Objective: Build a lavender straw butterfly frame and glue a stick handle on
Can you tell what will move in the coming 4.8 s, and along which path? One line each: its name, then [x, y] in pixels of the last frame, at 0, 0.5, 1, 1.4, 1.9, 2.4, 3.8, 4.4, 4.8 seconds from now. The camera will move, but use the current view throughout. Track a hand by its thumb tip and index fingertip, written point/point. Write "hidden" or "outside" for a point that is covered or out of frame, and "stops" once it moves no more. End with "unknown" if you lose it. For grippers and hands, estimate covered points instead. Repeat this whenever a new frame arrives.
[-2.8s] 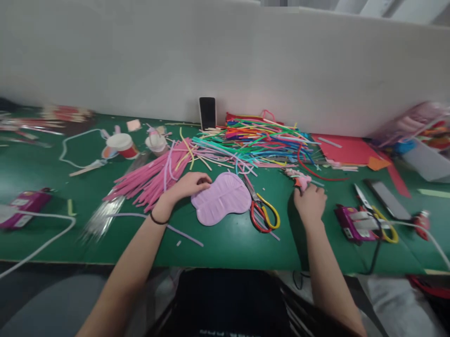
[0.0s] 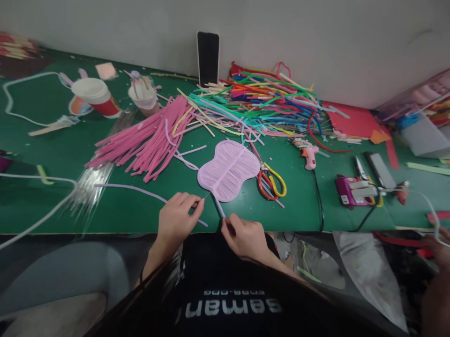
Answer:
left hand: [203, 202]/[201, 206] [203, 201]/[201, 205] [205, 200]/[205, 197] [212, 191]/[211, 177] [208, 188]/[208, 178] [214, 187]/[211, 177] stops
right hand: [227, 221]/[229, 230] [226, 221]/[229, 229] [228, 220]/[232, 228] [228, 220]/[231, 228] [229, 219]/[232, 226] [230, 218]/[228, 213] stops

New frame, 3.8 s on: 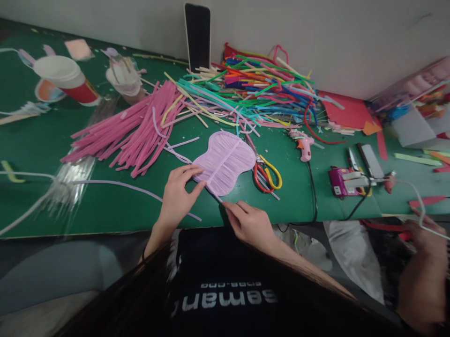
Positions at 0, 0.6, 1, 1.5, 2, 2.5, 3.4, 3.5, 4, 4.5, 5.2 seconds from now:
lavender pipe cleaner: [221, 202] [222, 203] [221, 203] [225, 204] [276, 192] [272, 179] [266, 169] stops
left hand: [204, 181]/[204, 172] [204, 182]/[204, 172] [206, 183]/[205, 172] [206, 183]/[204, 172] [206, 183]/[205, 172] [206, 183]/[204, 172] [205, 182]/[205, 172] [206, 182]/[204, 172] [199, 189]/[201, 179] [205, 194]/[207, 188] [205, 192]/[203, 185]
right hand: [229, 212]/[223, 205] [229, 212]/[223, 205] [228, 212]/[222, 206] [235, 214]/[226, 207] [239, 200]/[230, 200] [237, 192]/[230, 195] [236, 186]/[234, 192] [237, 186]/[234, 192] [235, 187]/[234, 192] stops

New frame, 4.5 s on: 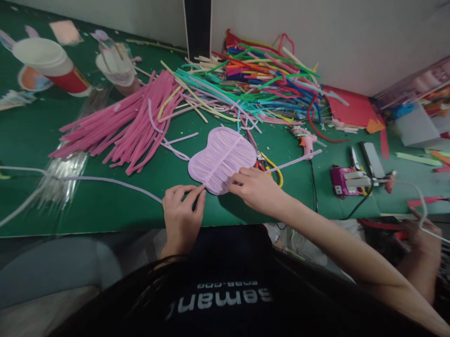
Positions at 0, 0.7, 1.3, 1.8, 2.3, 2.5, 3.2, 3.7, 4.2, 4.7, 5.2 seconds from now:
lavender pipe cleaner: [269, 170] [268, 170] [267, 170] [266, 170] [266, 170] [267, 169] [253, 166] [251, 159] [251, 157] [251, 158] [249, 163]
left hand: [204, 193]/[206, 186] [203, 190]/[202, 183] [208, 189]/[203, 183] [212, 188]/[203, 184] [211, 189]/[204, 183] [210, 190]/[204, 183] [210, 190]/[204, 184] [210, 189]/[204, 184] [222, 192]/[202, 183] [213, 191]/[202, 183] [212, 191]/[203, 182]
right hand: [235, 187]/[234, 192] [234, 188]/[234, 192] [233, 188]/[234, 192] [232, 188]/[233, 191] [232, 188]/[233, 191] [234, 186]/[232, 190] [248, 170]/[246, 174] [245, 164]/[241, 170] [245, 163]/[241, 169] [245, 163]/[240, 167] [246, 164]/[243, 163]

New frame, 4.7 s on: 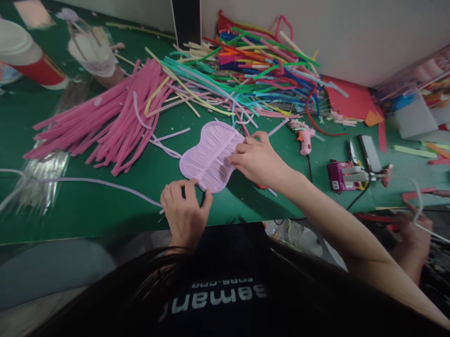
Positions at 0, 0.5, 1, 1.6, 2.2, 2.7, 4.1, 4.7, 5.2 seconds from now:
lavender pipe cleaner: [246, 154] [245, 160] [245, 163] stops
right hand: [240, 160]/[235, 165] [241, 161]/[238, 160] [251, 156]/[251, 160] [251, 164]/[252, 168] [252, 167]/[250, 170] [254, 169]/[247, 170] [254, 167]/[246, 167] [255, 167]/[244, 165] [254, 167]/[242, 166]

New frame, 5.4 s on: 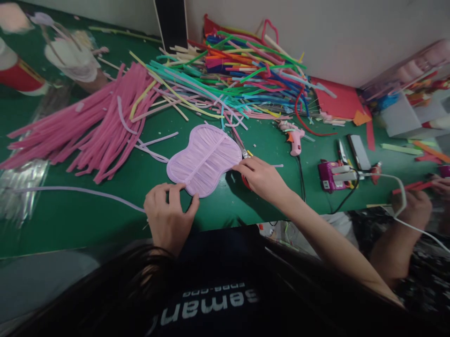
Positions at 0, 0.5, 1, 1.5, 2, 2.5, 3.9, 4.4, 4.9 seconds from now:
lavender butterfly wing piece: [204, 159] [201, 160] [194, 160] [193, 160] [193, 160] [193, 159] [182, 161] stops
lavender pipe cleaner: [234, 168] [231, 171] [220, 178] [227, 176] [227, 177] [226, 177] [215, 187] stops
left hand: [195, 194]/[184, 186] [185, 195]/[179, 184] [166, 189]/[165, 177] [166, 190]/[165, 178] [159, 187]/[161, 173] [174, 186]/[178, 187] [187, 185]/[192, 175] [206, 204]/[198, 179] [208, 204]/[197, 181]
right hand: [244, 170]/[233, 169] [242, 173]/[231, 175] [230, 185]/[219, 185] [239, 178]/[232, 176] [239, 180]/[231, 179] [238, 180]/[231, 179] [223, 188]/[217, 191] stops

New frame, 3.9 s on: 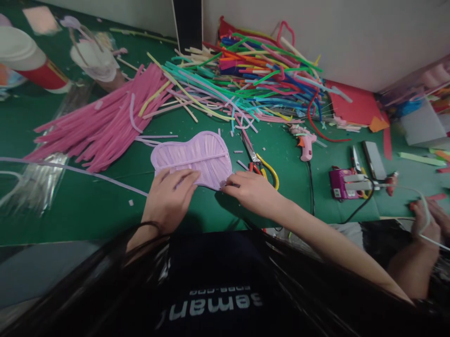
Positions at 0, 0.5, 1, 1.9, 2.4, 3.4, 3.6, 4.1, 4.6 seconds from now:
lavender pipe cleaner: [222, 189] [222, 188] [222, 189] [229, 181] [226, 179] [230, 176] [230, 173] [230, 170] [230, 168]
left hand: [196, 186]/[201, 175] [213, 205]/[206, 181] [214, 205]/[205, 182] [214, 206]/[212, 184] [224, 210]/[221, 187] stops
right hand: [230, 191]/[224, 192] [231, 191]/[225, 192] [231, 190]/[224, 192] [237, 178]/[229, 182] [233, 174]/[229, 178] [234, 171]/[234, 171] [234, 170]/[229, 163] [230, 165]/[239, 151] [231, 165]/[230, 159]

